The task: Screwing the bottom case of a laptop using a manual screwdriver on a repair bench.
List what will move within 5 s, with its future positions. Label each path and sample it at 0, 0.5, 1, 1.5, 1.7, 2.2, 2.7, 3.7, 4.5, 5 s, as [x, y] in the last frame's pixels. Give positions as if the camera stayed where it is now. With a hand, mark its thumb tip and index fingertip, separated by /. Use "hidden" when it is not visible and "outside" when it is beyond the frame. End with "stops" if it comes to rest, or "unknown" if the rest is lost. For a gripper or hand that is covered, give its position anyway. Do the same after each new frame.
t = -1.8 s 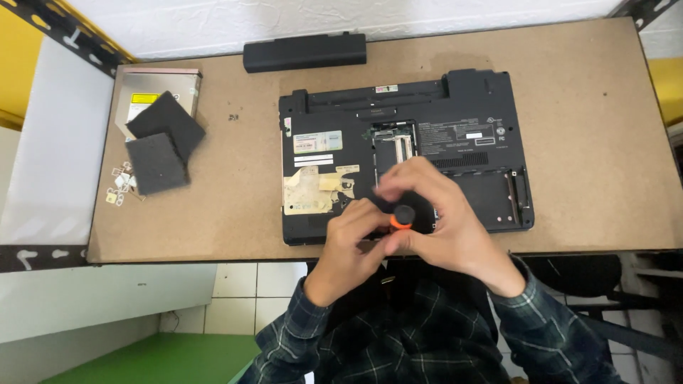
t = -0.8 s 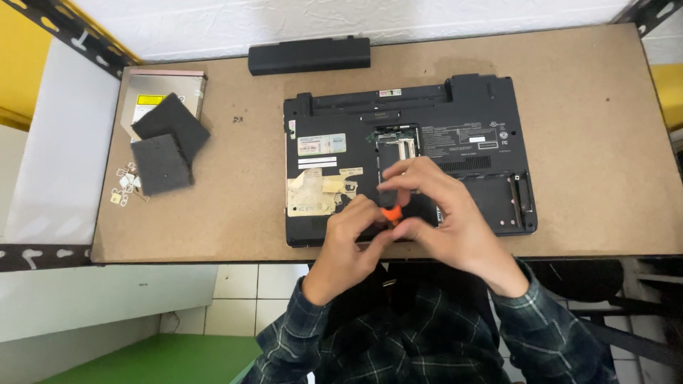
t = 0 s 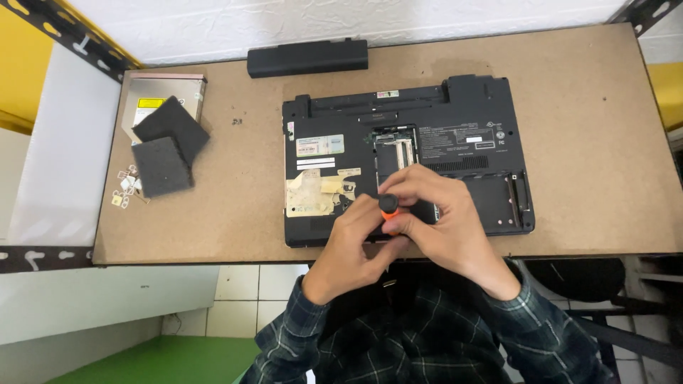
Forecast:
orange and black screwdriver: [388, 210] [356, 205] [343, 207] [343, 211] [342, 212] [348, 214] [353, 218] [307, 70] [330, 89] [307, 75]
left hand: [411, 241]/[404, 227] [388, 223]/[381, 213] [371, 209]/[365, 195] [378, 212]/[369, 200] [377, 213]/[368, 201] [382, 216]/[372, 205] [386, 220]/[374, 207] [342, 92]/[330, 74] [360, 113]/[352, 98] [340, 94]/[329, 82]
right hand: [377, 226]/[377, 205] [418, 217]/[418, 206] [395, 209]/[389, 193] [399, 206]/[395, 191] [399, 206]/[398, 188] [398, 208]/[397, 193] [394, 210]/[395, 190] [292, 294]/[298, 292] [299, 291]/[288, 278] [296, 291]/[287, 276]

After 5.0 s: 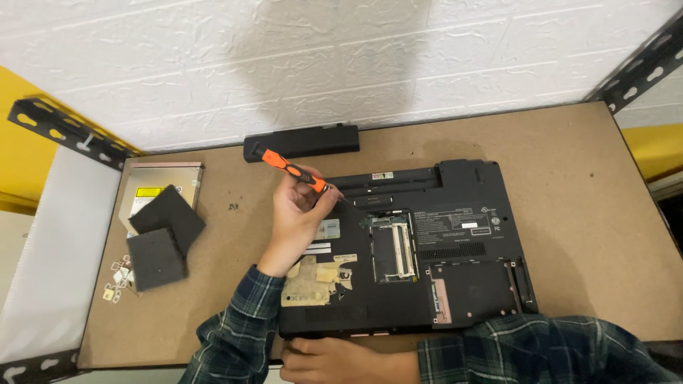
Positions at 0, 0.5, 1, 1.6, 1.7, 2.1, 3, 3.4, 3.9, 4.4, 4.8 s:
orange and black screwdriver: [301, 175] [266, 169] [265, 169] [264, 169] [263, 170] [265, 170] [331, 187] [341, 186] [347, 189] [281, 162] [333, 131]
left hand: [334, 190]/[323, 180] [304, 179]/[289, 170] [306, 179]/[289, 171] [303, 180]/[286, 172] [303, 181]/[286, 172] [304, 181]/[289, 172] [361, 213]/[347, 197] [362, 213]/[357, 193] [365, 214]/[360, 195] [322, 181]/[309, 165] [363, 157]/[352, 141]
right hand: outside/[286, 371] outside/[293, 371] [306, 383]/[303, 371] [305, 383]/[301, 368] [307, 383]/[301, 370] outside/[303, 370] [350, 172]/[335, 161] [357, 173]/[335, 168] [360, 182]/[341, 175] [379, 169]/[380, 170] [389, 168]/[381, 171]

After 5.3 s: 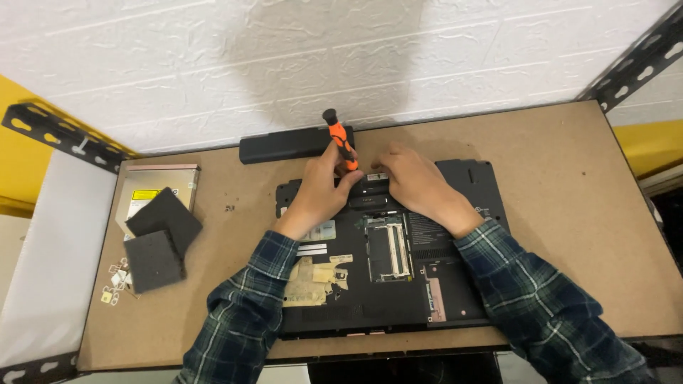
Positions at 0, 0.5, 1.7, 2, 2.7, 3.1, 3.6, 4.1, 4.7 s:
left hand: [363, 172]/[357, 157] [364, 176]/[359, 160] [382, 180]/[366, 164] [369, 174]/[362, 171] [368, 172]/[361, 168] [371, 180]/[351, 164] [367, 172]/[353, 163] [369, 177]/[346, 156] [364, 172]/[353, 166]
right hand: [383, 167]/[378, 171] [386, 167]/[379, 173] [331, 156]/[337, 143] [328, 160]/[334, 143] [327, 160]/[329, 150] [334, 154]/[334, 140] [329, 164]/[328, 144] [330, 158]/[332, 138] [335, 153]/[334, 135]

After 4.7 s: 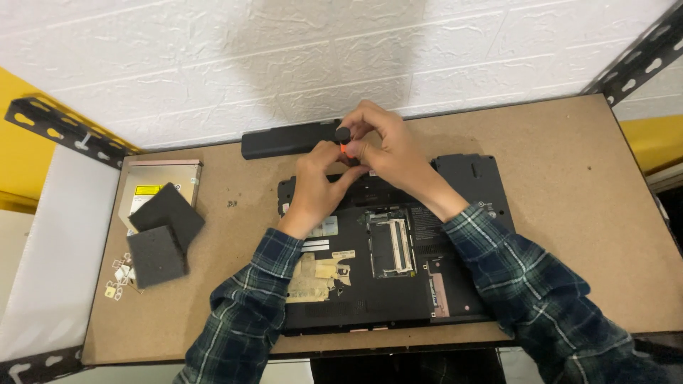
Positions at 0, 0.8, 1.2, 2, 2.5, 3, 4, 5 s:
right hand: [338, 147]/[337, 130] [331, 156]/[325, 133] [336, 144]/[322, 131] [339, 147]/[328, 120] [335, 148]/[319, 134] [334, 146]/[319, 131] [339, 142]/[328, 140] [334, 158]/[329, 140]

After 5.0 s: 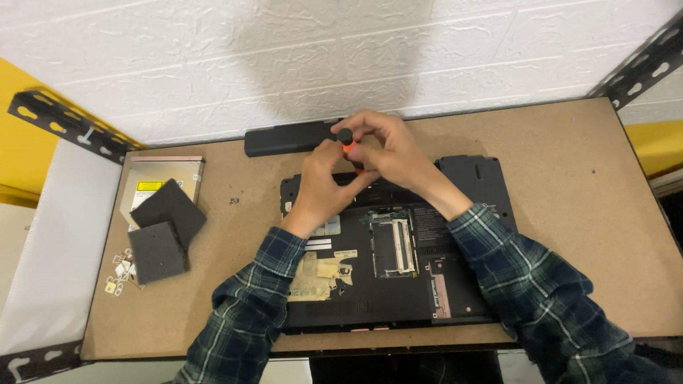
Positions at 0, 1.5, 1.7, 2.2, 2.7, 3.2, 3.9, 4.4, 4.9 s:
orange and black screwdriver: [350, 149] [354, 147] [349, 150] [350, 152] [347, 153] [352, 149] [363, 148] [488, 127] [492, 147]
left hand: [379, 173]/[362, 163] [379, 175]/[360, 161] [371, 166]/[360, 165] [369, 168]/[357, 165] [371, 167]/[363, 163] [374, 175]/[366, 164] [367, 172]/[370, 160] [266, 187]/[270, 177] [224, 201]/[225, 191]
right hand: [339, 157]/[335, 139] [337, 159]/[337, 135] [337, 160]/[329, 133] [336, 155]/[333, 134] [338, 151]/[331, 145] [334, 154]/[332, 135] [346, 142]/[343, 128] [455, 124]/[457, 112] [447, 151]/[450, 146]

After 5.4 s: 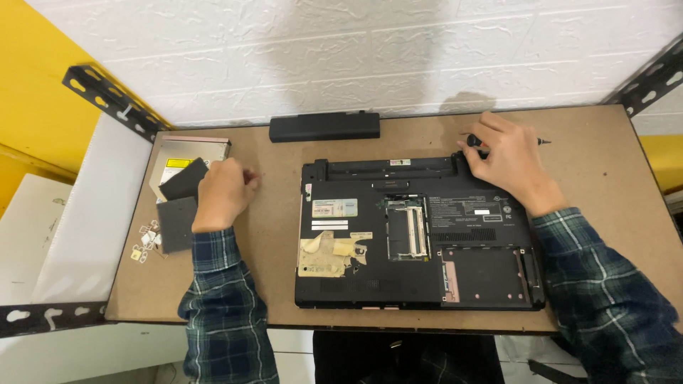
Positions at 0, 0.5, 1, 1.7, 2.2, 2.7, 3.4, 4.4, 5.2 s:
orange and black screwdriver: [506, 142] [506, 142] [506, 143] [501, 147] [504, 143] [504, 143] [503, 143] [502, 143] [456, 128]
left hand: [252, 183]/[250, 179] [246, 184]/[250, 178] [255, 197]/[259, 193] [417, 168]/[421, 166] [429, 169]/[432, 167] [427, 168]/[431, 166] [431, 169]/[430, 168] [427, 171]/[430, 168] [426, 172]/[427, 167]
right hand: [466, 145]/[466, 139] [466, 145]/[462, 136] [466, 144]/[462, 137] [463, 148]/[462, 143] [466, 145]/[464, 138] [466, 145]/[463, 139] [465, 143]/[462, 139] [465, 143]/[462, 139] [458, 102]/[442, 87]

